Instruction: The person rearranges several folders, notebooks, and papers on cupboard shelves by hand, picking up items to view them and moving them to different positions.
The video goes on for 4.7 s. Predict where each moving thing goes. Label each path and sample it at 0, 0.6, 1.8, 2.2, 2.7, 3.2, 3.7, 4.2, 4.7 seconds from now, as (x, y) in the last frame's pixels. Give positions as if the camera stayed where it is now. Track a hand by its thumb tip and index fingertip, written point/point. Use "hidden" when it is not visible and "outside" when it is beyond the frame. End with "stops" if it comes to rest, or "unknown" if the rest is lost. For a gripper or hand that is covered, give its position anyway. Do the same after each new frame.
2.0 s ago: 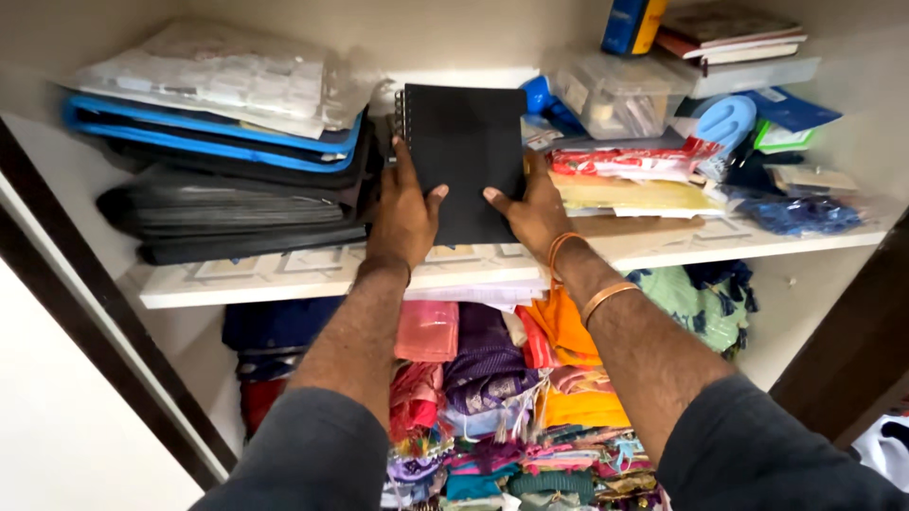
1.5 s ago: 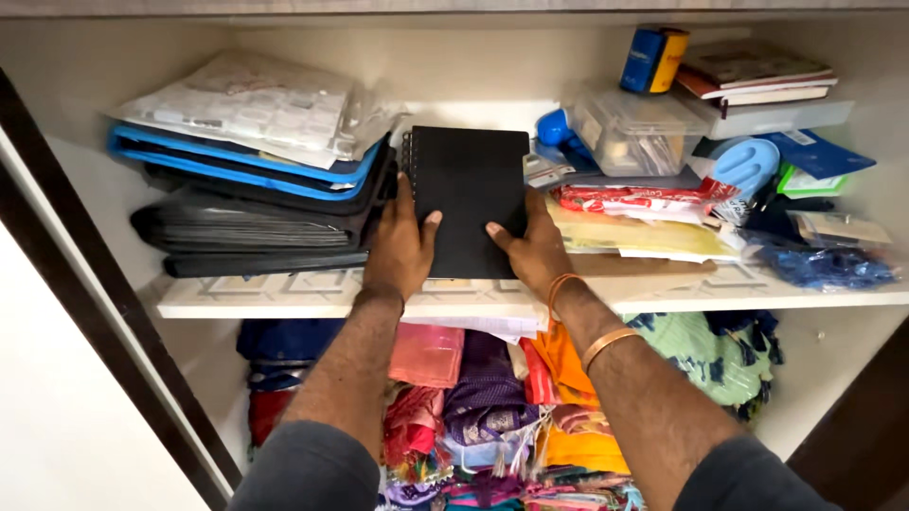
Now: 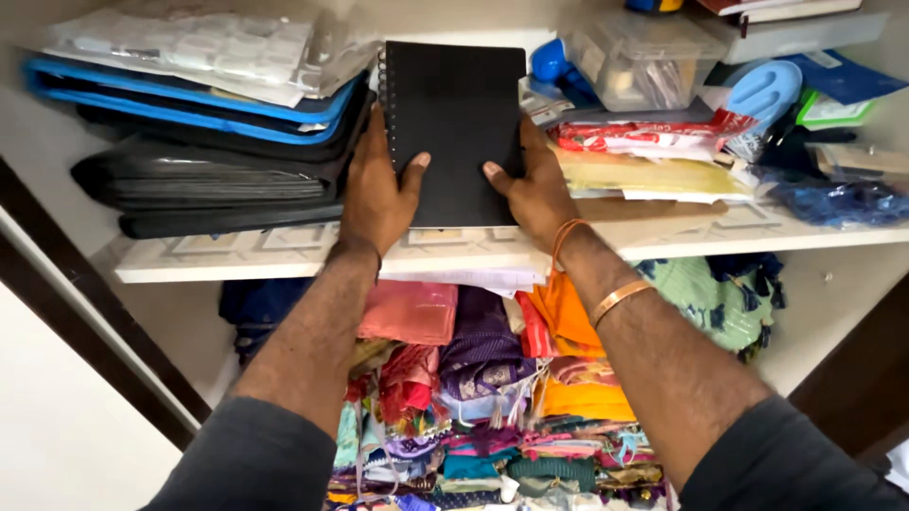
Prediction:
black spiral notebook with coloured tabs: (452, 135) (456, 140) (515, 74) (497, 72) (475, 98) (456, 126) (419, 125) (387, 98) (454, 153)
olive-brown diary: hidden hidden (431, 101) (437, 105) (390, 79) (404, 113) (418, 150) (435, 191) hidden
left hand: (426, 160)/(374, 106) (422, 153)/(401, 115) (432, 101)/(419, 98) (429, 73)/(416, 66) (410, 154)/(401, 112) (433, 135)/(408, 93) (378, 111)/(391, 119) (307, 85)/(358, 96) (389, 127)/(420, 147)
right hand: (488, 169)/(512, 106) (491, 162)/(498, 116) (563, 71)/(561, 60) (544, 67)/(547, 68) (518, 117)/(516, 98) (479, 143)/(497, 100) (503, 62)/(495, 44) (454, 144)/(447, 137) (488, 174)/(483, 170)

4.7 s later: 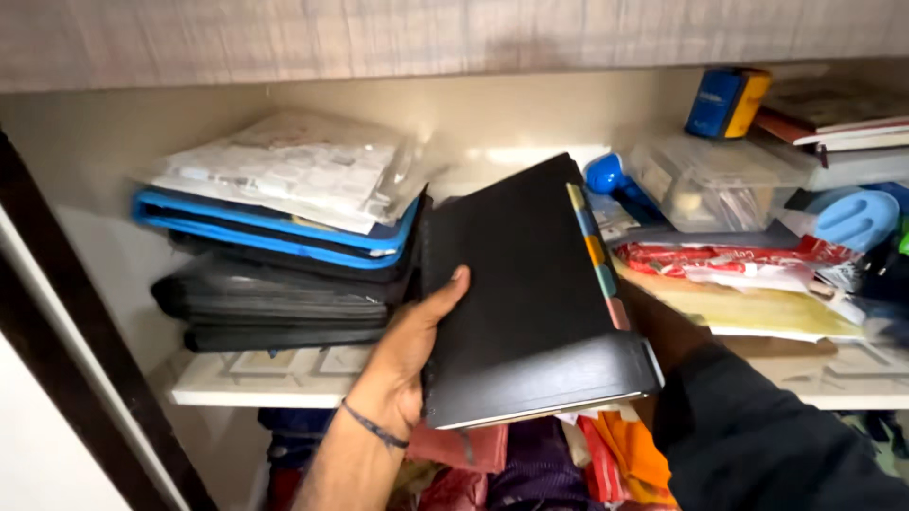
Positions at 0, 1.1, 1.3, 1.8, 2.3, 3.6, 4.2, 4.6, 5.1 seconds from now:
black spiral notebook with coloured tabs: (528, 295) (529, 316) (513, 352) (541, 408) (541, 172) (529, 178) (528, 183) (524, 172) (450, 236)
blue diary with golden deity cover: hidden (572, 169) (540, 280) (544, 311) (534, 290) (524, 283) (519, 297) (518, 288) (529, 286)
left hand: (464, 271)/(491, 285) (478, 285)/(496, 296) (455, 264)/(488, 293) (500, 295)/(512, 297) (516, 312)/(495, 271) (496, 279)/(484, 273) (478, 277)/(477, 278) (475, 274)/(481, 275) (452, 263)/(471, 275)
right hand: (545, 288)/(538, 282) (619, 170)/(625, 155) (570, 330)/(559, 315) (553, 299)/(582, 250) (562, 281)/(591, 241) (558, 276)/(610, 231) (510, 339)/(540, 264) (484, 328)/(514, 224) (541, 271)/(581, 237)

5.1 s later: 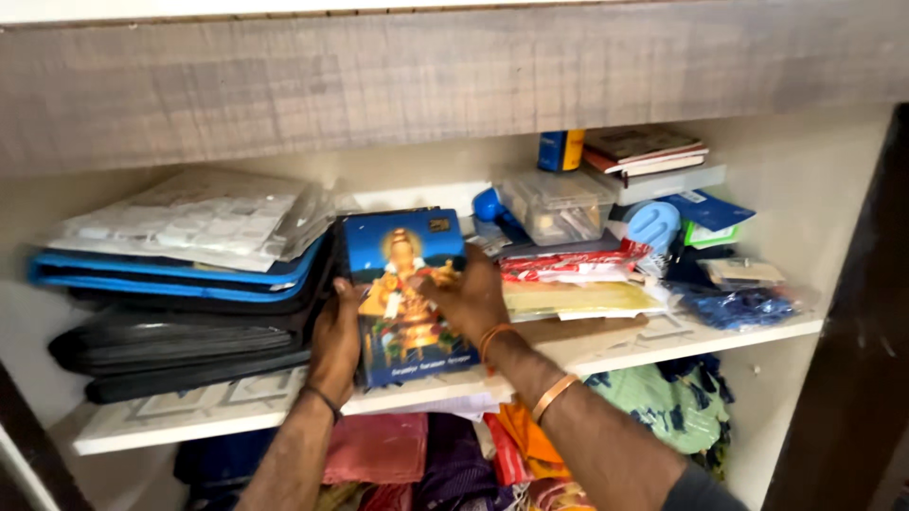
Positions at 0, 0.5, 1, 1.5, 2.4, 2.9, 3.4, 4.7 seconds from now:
black spiral notebook with coloured tabs: (345, 263) (397, 285) (411, 281) (417, 280) (500, 260) (501, 276) (489, 283) (481, 336)
olive-brown diary: hidden hidden hidden hidden (503, 322) (501, 343) (491, 349) (462, 362)
blue diary with golden deity cover: (412, 295) (554, 227) (479, 207) (417, 194) hidden hidden hidden hidden
lime-green diary with deity cover: (388, 244) (388, 244) (388, 244) (388, 244) (388, 244) (388, 244) (399, 269) (432, 280)
left hand: (347, 284)/(368, 294) (338, 285)/(356, 292) (350, 284)/(356, 285) (393, 290)/(369, 256) (386, 282)/(382, 275) (406, 246)/(384, 257) (404, 260)/(388, 271) (401, 297)/(402, 304)
right hand: (415, 280)/(447, 252) (577, 199)/(612, 189) (479, 227)/(459, 230) (441, 272)/(453, 234) (525, 241)/(516, 258) (523, 258)/(511, 275) (510, 265)/(503, 282) (488, 250)/(471, 270)

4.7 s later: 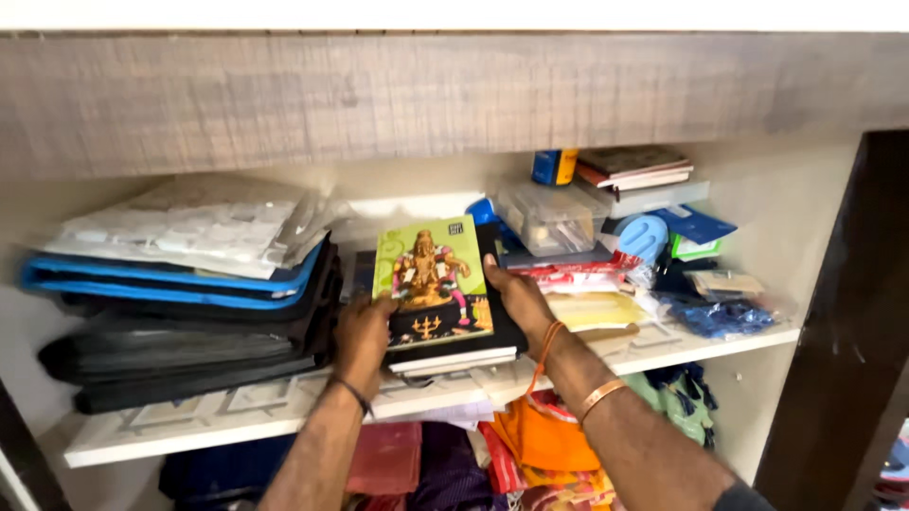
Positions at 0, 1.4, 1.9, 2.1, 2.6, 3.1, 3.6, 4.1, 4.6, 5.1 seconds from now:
black spiral notebook with coloured tabs: (476, 341) (388, 208) (354, 285) (391, 293) (399, 291) (401, 290) (398, 279) (493, 247) (520, 263) (519, 261)
olive-brown diary: (457, 366) (376, 201) (348, 205) (374, 200) (378, 202) (382, 204) (383, 192) hidden hidden hidden
blue diary with golden deity cover: hidden hidden hidden hidden hidden hidden hidden (495, 335) (513, 335) (509, 332)
lime-green diary with deity cover: (433, 284) (367, 291) (444, 269) (541, 239) (384, 197) (402, 189) (429, 182) hidden hidden hidden
left hand: (396, 302)/(397, 309) (371, 307)/(360, 285) (357, 293)/(350, 278) (348, 290)/(350, 279) (350, 291)/(347, 272) (377, 303)/(364, 267) (382, 304)/(365, 268) (398, 278)/(410, 291) (409, 347)/(388, 336) (375, 275)/(363, 267)
right hand: (484, 255)/(466, 275) (381, 297)/(444, 215) (479, 270)/(510, 251) (570, 236)/(604, 225) (474, 267)/(456, 246) (420, 305)/(432, 270) (414, 318)/(422, 283) (524, 262)/(510, 256) (549, 277)/(536, 273) (547, 277)/(534, 274)

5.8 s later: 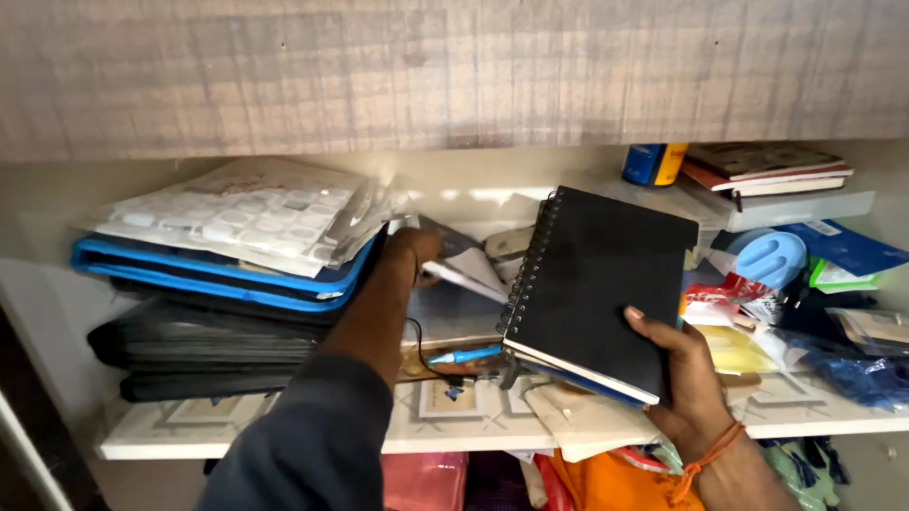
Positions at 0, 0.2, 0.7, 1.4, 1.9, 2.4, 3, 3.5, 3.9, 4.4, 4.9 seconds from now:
black spiral notebook with coloured tabs: (599, 291) (594, 293) (619, 311) (572, 441) hidden hidden hidden hidden hidden hidden hidden
blue diary with golden deity cover: (582, 385) (577, 384) (612, 397) hidden hidden hidden hidden hidden hidden hidden hidden
blue spiral 'Mysterious' diary: (454, 258) (453, 254) (420, 246) (558, 344) (494, 348) (442, 359) (462, 337) (464, 345) (474, 356) (473, 359) (466, 363)
left hand: (443, 239)/(441, 243) (438, 231)/(440, 232) (384, 234)/(383, 223) (466, 375)/(453, 332) (427, 381)/(390, 304) (427, 369)/(402, 308) (434, 346)/(430, 315) stops
right hand: (630, 316)/(618, 303) (622, 317)/(611, 303) (656, 327)/(636, 319) (660, 320)/(603, 310) (554, 356)/(540, 309) (498, 338)/(499, 308) (505, 327)/(506, 311) (504, 323)/(512, 304) (510, 323)/(515, 308) stops

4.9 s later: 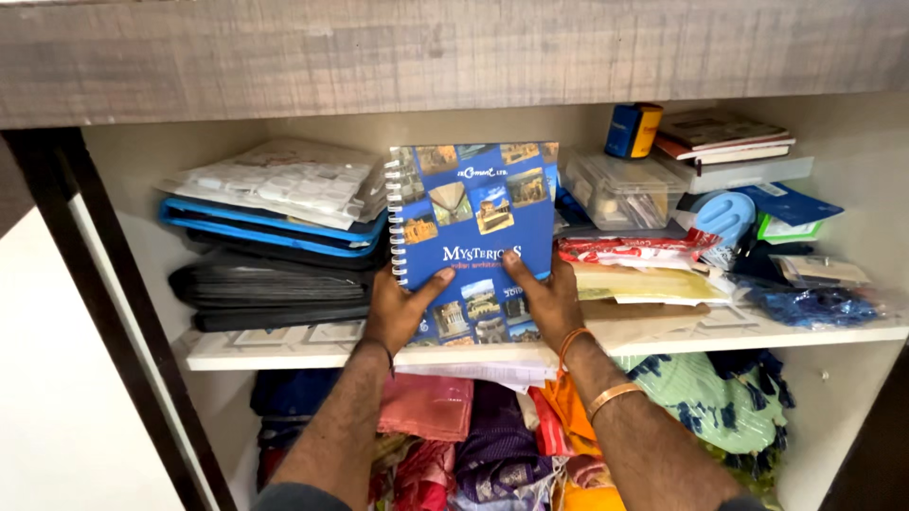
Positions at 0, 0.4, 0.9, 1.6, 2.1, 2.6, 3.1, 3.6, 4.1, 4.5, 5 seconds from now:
black spiral notebook with coloured tabs: hidden hidden hidden hidden hidden hidden hidden (487, 204) (475, 219) (466, 241) (468, 247)
olive-brown diary: hidden hidden hidden hidden hidden hidden hidden (486, 221) (475, 232) (466, 253) (471, 258)
blue diary with golden deity cover: hidden hidden hidden hidden hidden hidden hidden (486, 233) (477, 242) (466, 262) (471, 266)
blue spiral 'Mysterious' diary: (473, 244) (475, 242) (478, 238) (497, 238) (497, 238) (484, 241) (477, 232) (491, 167) (479, 201) (456, 213) (460, 212)
left hand: (449, 274)/(441, 258) (449, 274)/(444, 261) (450, 272)/(445, 260) (395, 245)/(440, 248) (404, 253)/(429, 245) (450, 282)/(441, 247) (437, 241)/(449, 249) (413, 148)/(454, 173) (428, 185)/(443, 193) (426, 215)/(421, 223) (449, 220)/(406, 209)
right hand: (507, 256)/(511, 254) (510, 256)/(511, 251) (510, 255)/(514, 253) (533, 250)/(550, 247) (537, 251)/(549, 244) (513, 259)/(516, 242) (515, 238)/(509, 243) (548, 168)/(522, 184) (513, 188)/(497, 204) (486, 214)/(486, 229) (491, 247)/(488, 221)

